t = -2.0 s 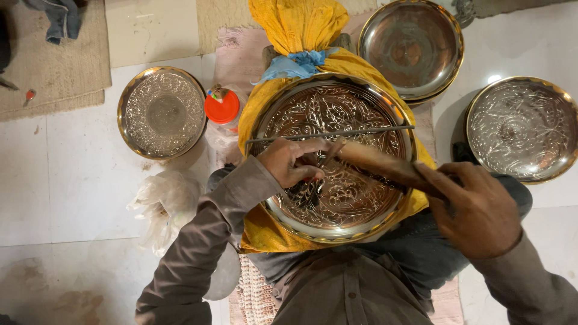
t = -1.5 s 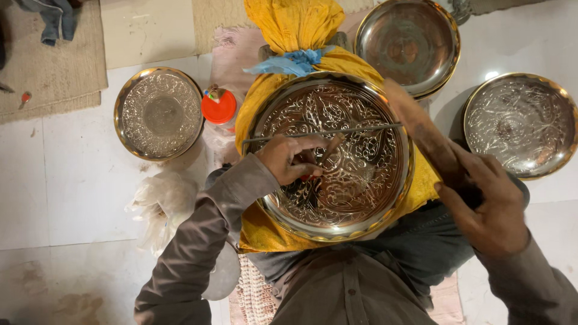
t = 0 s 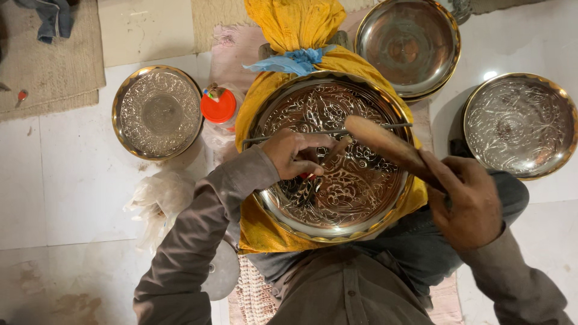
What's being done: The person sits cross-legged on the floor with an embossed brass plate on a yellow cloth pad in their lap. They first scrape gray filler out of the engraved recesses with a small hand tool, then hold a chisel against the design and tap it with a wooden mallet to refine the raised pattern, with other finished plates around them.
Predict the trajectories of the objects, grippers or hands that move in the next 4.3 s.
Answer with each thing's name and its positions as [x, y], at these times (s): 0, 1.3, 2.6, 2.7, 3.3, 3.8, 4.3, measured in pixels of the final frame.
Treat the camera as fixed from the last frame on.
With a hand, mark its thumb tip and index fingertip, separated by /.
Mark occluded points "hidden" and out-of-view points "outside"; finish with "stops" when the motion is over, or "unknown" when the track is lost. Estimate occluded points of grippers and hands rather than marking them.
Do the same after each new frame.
wooden mallet stick: [402, 153] [387, 142] [323, 84] [333, 98] [324, 98] [330, 100] [321, 95]
small chisel: [335, 151] [281, 145] [279, 144] [280, 144] stops
left hand: [316, 174]/[330, 145] [297, 158]/[277, 136] [293, 159]/[271, 135] [294, 158]/[276, 140] [295, 158]/[280, 139] stops
right hand: [429, 188]/[431, 152] [431, 142]/[400, 125] [384, 112]/[333, 73] [388, 108]/[336, 73] [379, 107]/[334, 77] [378, 108]/[338, 75] [366, 112]/[337, 73]

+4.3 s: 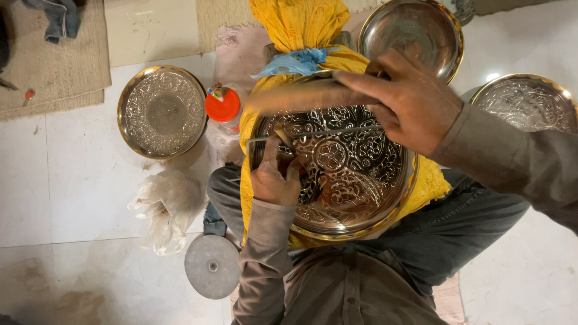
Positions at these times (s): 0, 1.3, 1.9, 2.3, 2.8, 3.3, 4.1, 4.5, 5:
wooden mallet stick: [325, 95] [337, 100] [327, 88] [320, 99] [326, 107] [330, 107] [335, 97] [331, 111] [336, 109]
small chisel: [287, 143] [292, 139] [292, 140] [294, 139] [296, 140] [299, 139] [303, 137] [306, 139] [309, 139]
left hand: [298, 159]/[286, 136] [296, 162]/[292, 138] [300, 160]/[290, 137] [297, 159]/[292, 133] [301, 160]/[294, 139] [307, 159]/[297, 137] [309, 162]/[300, 132] [309, 161]/[303, 131] [310, 163]/[309, 130]
right hand: [369, 111]/[340, 73] [375, 120]/[367, 83] [363, 110]/[324, 77] [365, 111]/[342, 74] [371, 117]/[343, 85] [371, 122]/[349, 83] [370, 124]/[359, 84] [375, 130]/[359, 88] [376, 131]/[361, 93]

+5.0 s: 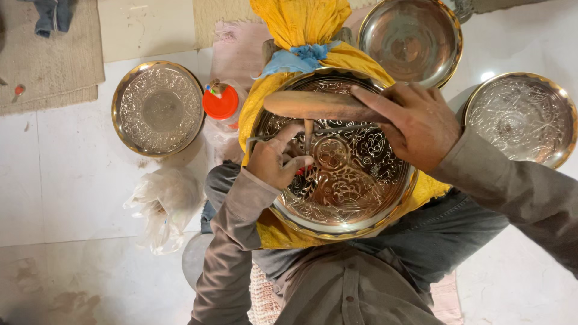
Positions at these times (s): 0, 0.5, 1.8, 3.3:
wooden mallet stick: [336, 107] [339, 102] [390, 169] [407, 134]
small chisel: [308, 136] [310, 138] [314, 132] [337, 135]
left hand: [309, 161]/[308, 128] [309, 163]/[310, 127] [316, 154]/[318, 122] [325, 157]/[335, 122]
right hand: [376, 129]/[361, 90] [378, 130]/[369, 89] [426, 199]/[415, 162] [430, 173]/[435, 130]

